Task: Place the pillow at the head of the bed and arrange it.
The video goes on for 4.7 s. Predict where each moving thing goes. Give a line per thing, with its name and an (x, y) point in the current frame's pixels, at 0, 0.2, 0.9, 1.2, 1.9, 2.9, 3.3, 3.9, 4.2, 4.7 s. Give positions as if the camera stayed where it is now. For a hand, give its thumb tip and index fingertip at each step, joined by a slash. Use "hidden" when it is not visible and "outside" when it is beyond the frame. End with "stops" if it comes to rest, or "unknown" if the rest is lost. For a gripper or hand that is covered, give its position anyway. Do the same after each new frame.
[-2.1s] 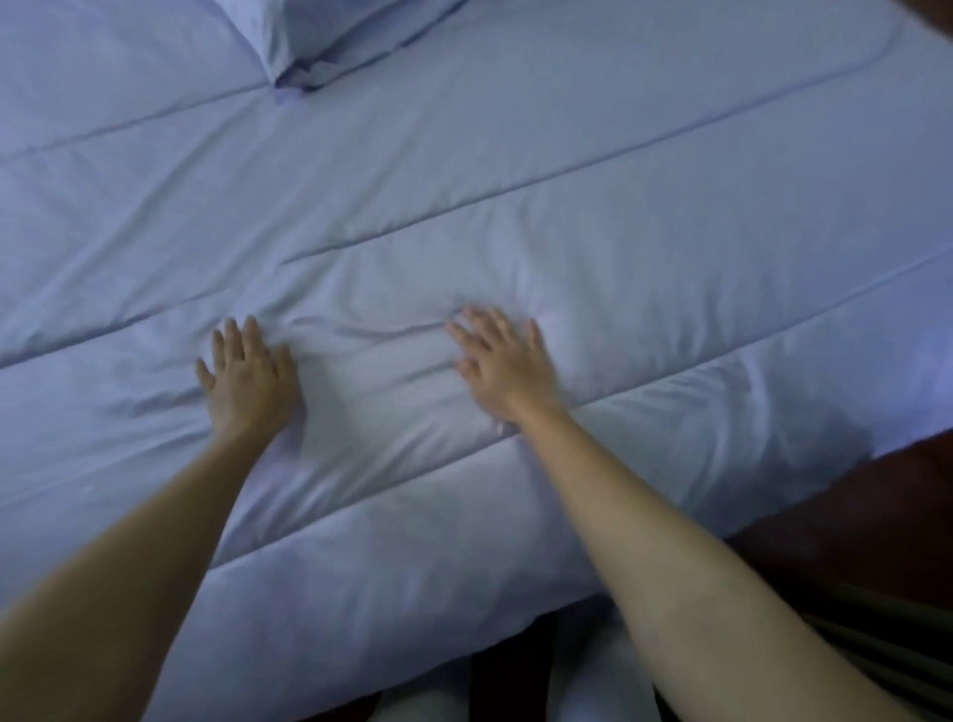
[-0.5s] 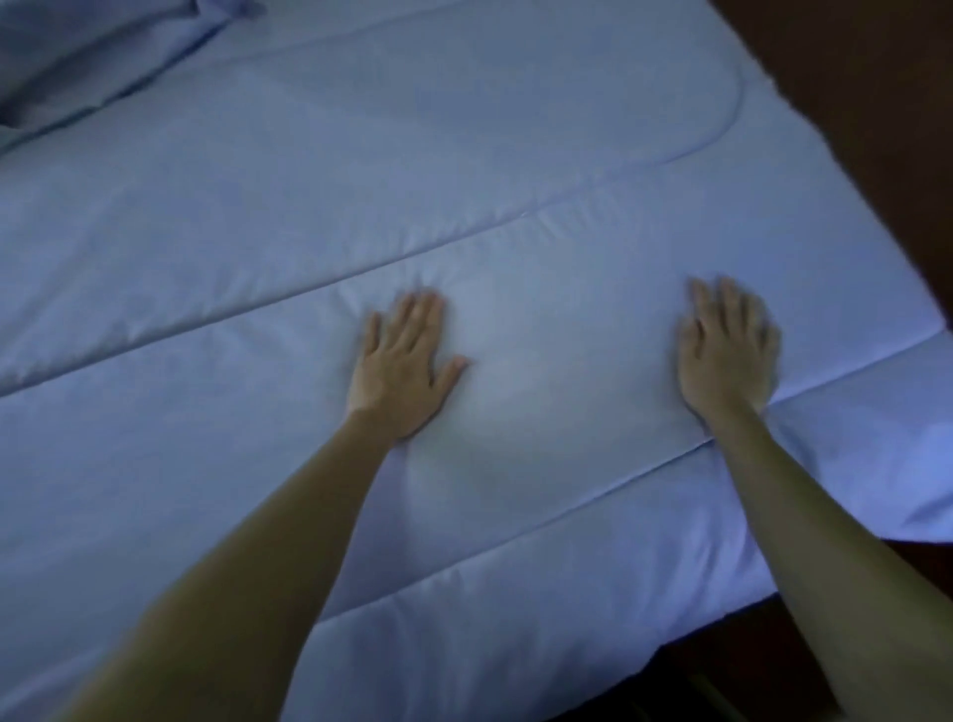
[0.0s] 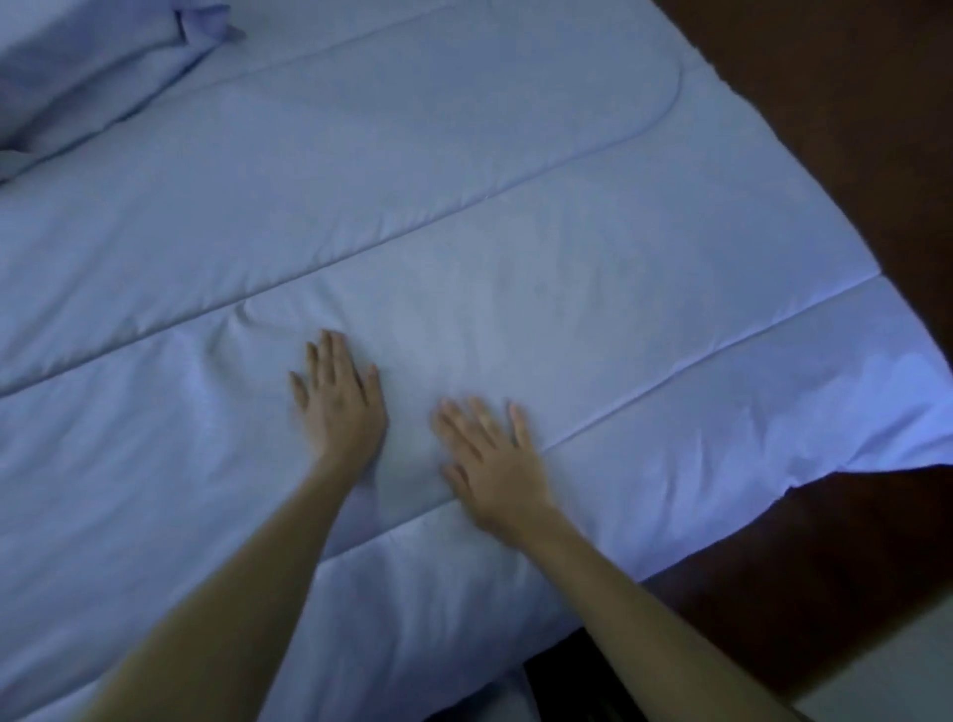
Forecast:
left hand: (364, 371)/(329, 345) (412, 473)/(381, 426) (512, 442)/(464, 404) (720, 358)/(665, 332) (624, 357)/(570, 335) (824, 323)/(765, 326) (835, 330)/(779, 337) (732, 276)/(696, 334) (650, 89)/(610, 130) (704, 240)/(689, 279)
right hand: (460, 457)/(457, 411) (591, 427)/(584, 386) (657, 420)/(640, 378) (883, 301)/(866, 284) (852, 296)/(830, 273) (874, 229)/(829, 219) (794, 250)/(748, 251) (669, 203)/(627, 217) (600, 27)/(568, 29) (731, 174)/(699, 186)

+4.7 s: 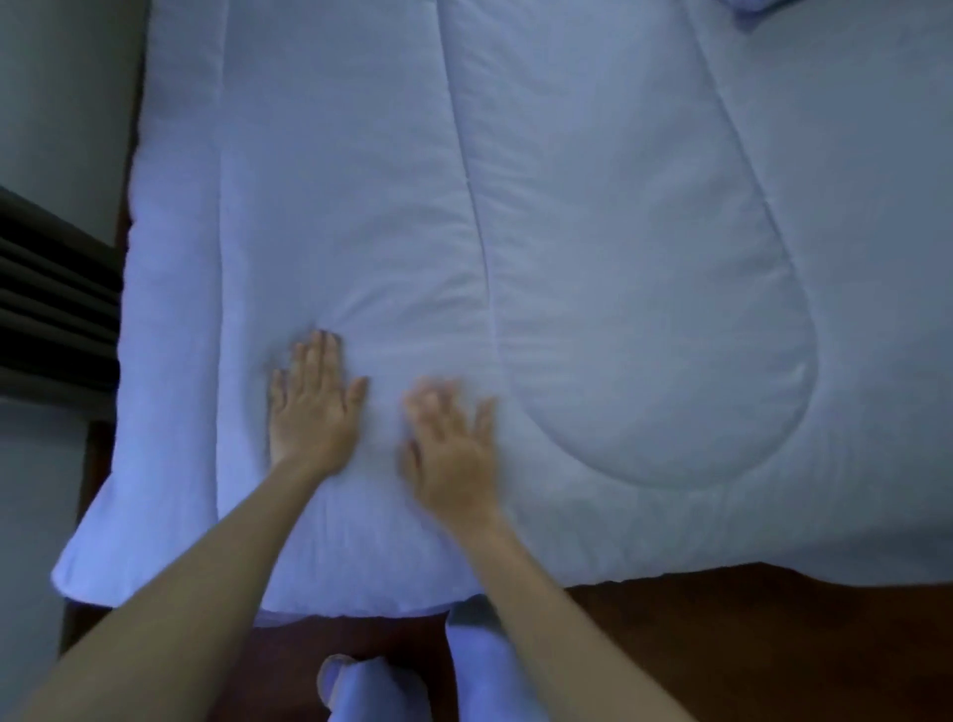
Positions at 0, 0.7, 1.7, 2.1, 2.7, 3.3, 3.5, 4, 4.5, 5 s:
left hand: (351, 378)/(315, 340) (402, 373)/(386, 335) (731, 317)/(707, 292) (915, 281)/(902, 240) (612, 323)/(560, 311) (889, 417)/(818, 380) (800, 419)/(728, 386) outside/(931, 341) outside outside
right hand: (415, 447)/(418, 407) (689, 405)/(694, 381) (800, 336)/(793, 297) outside (763, 384)/(726, 353) outside (939, 428)/(917, 385) outside outside outside

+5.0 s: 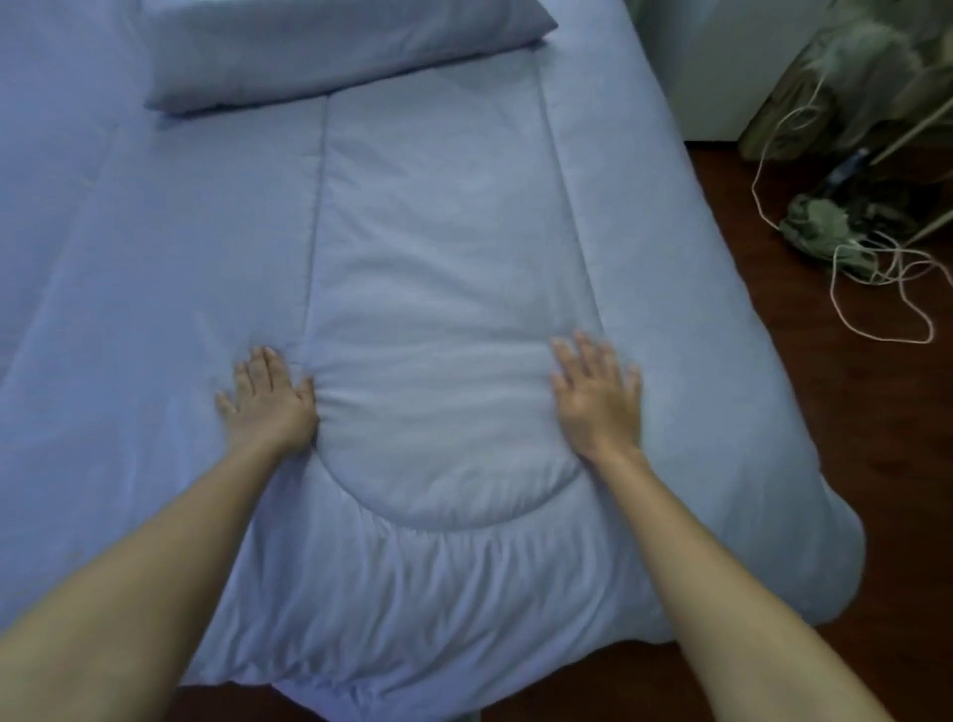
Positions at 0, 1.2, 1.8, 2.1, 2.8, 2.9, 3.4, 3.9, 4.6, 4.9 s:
left hand: (305, 381)/(267, 357) outside unknown
right hand: (571, 379)/(574, 347) outside outside outside outside outside outside outside (570, 113)/(539, 106) (609, 46)/(589, 39)

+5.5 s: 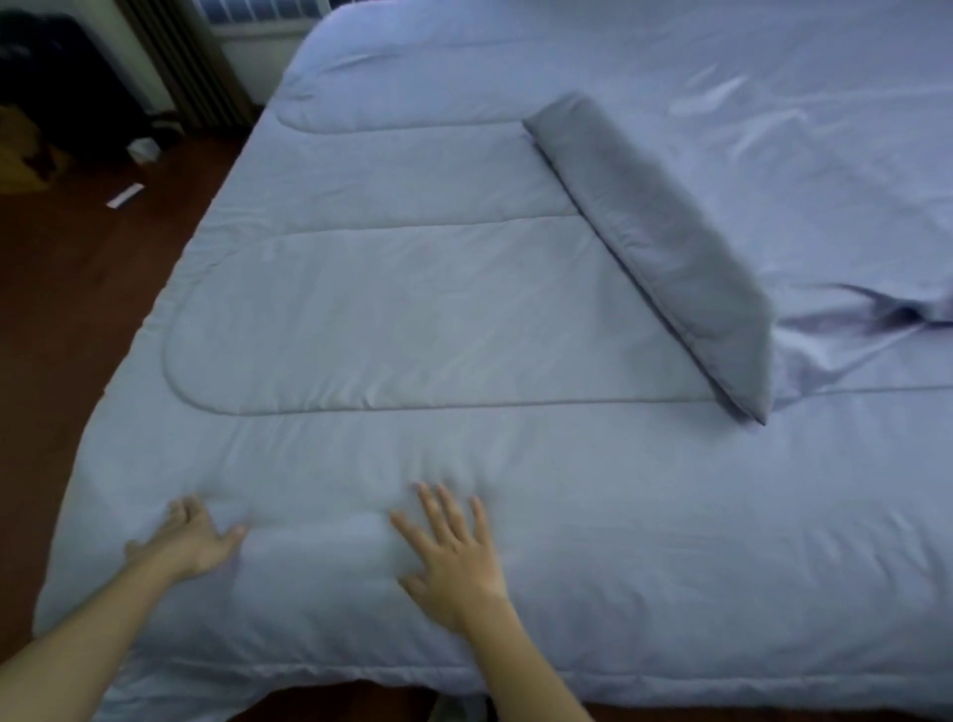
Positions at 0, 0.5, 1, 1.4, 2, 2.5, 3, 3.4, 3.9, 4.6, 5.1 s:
lavender pillow: (752, 231) (752, 231) (752, 231) (752, 231) (717, 223) (770, 346) (752, 387) stops
left hand: (246, 519)/(191, 498) (454, 450)/(442, 412) (881, 491)/(853, 475) (922, 392)/(906, 359) (764, 316)/(739, 295) (825, 548)/(787, 501) (855, 489)/(805, 442) (862, 474)/(764, 417) (774, 358)/(726, 321) (678, 228)/(655, 203) (677, 207)/(663, 190)
right hand: (404, 580)/(401, 519) (871, 543)/(915, 558) outside outside outside/(935, 248) outside outside outside (901, 330)/(867, 300) (779, 251)/(749, 230) (769, 206)/(759, 187)

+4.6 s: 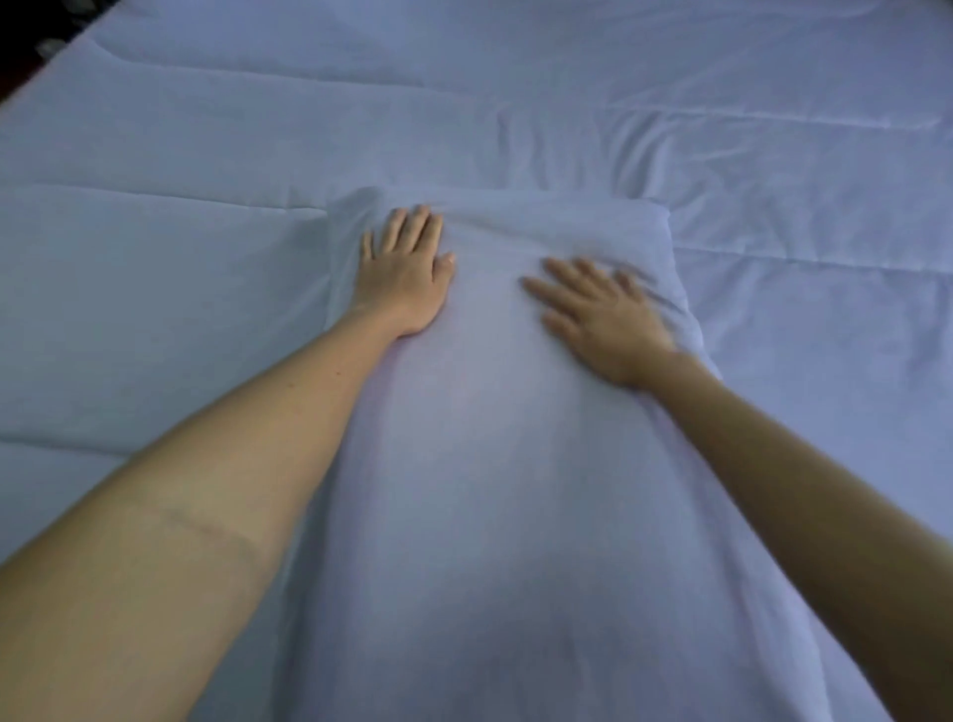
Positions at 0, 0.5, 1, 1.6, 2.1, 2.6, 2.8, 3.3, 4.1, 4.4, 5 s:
lavender pillow: (521, 447) (521, 447) (521, 447) (521, 447) (521, 447) (512, 515) (532, 515) outside hidden outside hidden
left hand: (444, 256)/(430, 216) (446, 228)/(448, 200) (405, 322)/(377, 280) (395, 473)/(359, 408) (389, 532)/(360, 455) (410, 535)/(359, 513) (420, 518)/(375, 504) outside outside outside outside
right hand: (544, 310)/(528, 273) (569, 245)/(573, 215) (707, 395)/(710, 383) (805, 652)/(843, 606) (711, 669)/(727, 587) (694, 617)/(739, 617) (727, 616)/(730, 594) outside outside outside unknown

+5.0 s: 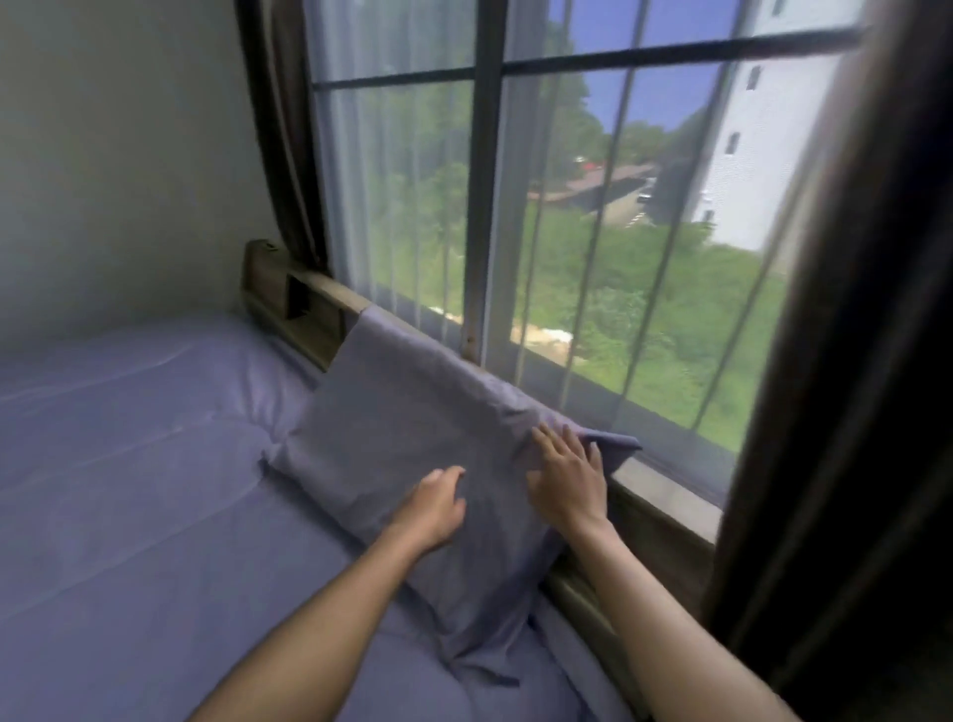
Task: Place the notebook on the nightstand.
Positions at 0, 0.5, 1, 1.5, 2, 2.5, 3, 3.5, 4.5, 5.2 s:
left hand: (463, 495)/(461, 469) outside outside outside outside unknown
right hand: (534, 469)/(535, 426) outside outside outside outside unknown

